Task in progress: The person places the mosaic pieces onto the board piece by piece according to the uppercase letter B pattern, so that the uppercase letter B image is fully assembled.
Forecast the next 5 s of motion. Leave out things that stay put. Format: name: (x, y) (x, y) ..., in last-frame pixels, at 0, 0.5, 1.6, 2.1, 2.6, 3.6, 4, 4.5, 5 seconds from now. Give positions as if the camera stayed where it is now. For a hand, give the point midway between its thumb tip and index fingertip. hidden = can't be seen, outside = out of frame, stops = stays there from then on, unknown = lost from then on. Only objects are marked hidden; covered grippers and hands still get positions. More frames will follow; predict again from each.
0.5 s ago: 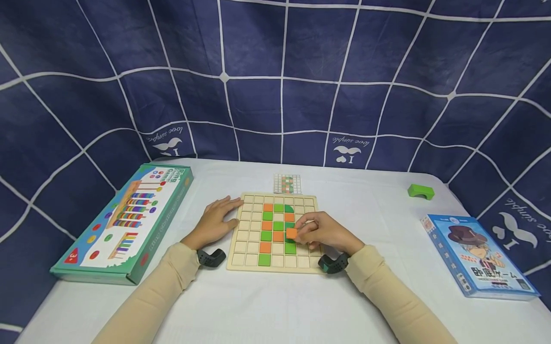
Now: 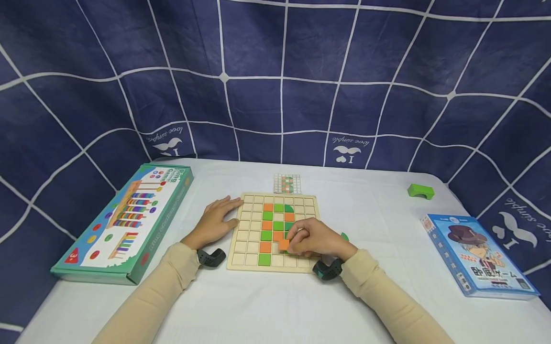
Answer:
orange square mosaic tile: (284, 245) (280, 257) stops
green quarter-circle mosaic tile: (344, 238) (344, 238) (344, 238) (344, 237) (343, 236) (344, 238) (338, 240) (322, 247) (301, 257)
right hand: (286, 250) (283, 262) (280, 262) (308, 242) (337, 241) (343, 243) (341, 242) (325, 250) (303, 259)

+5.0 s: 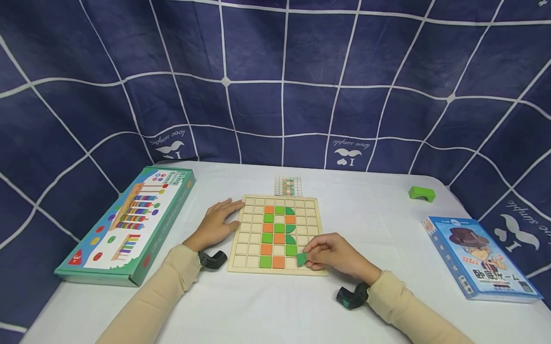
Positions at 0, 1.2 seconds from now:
green quarter-circle mosaic tile: (301, 259) (290, 262)
right hand: (304, 261) (292, 265)

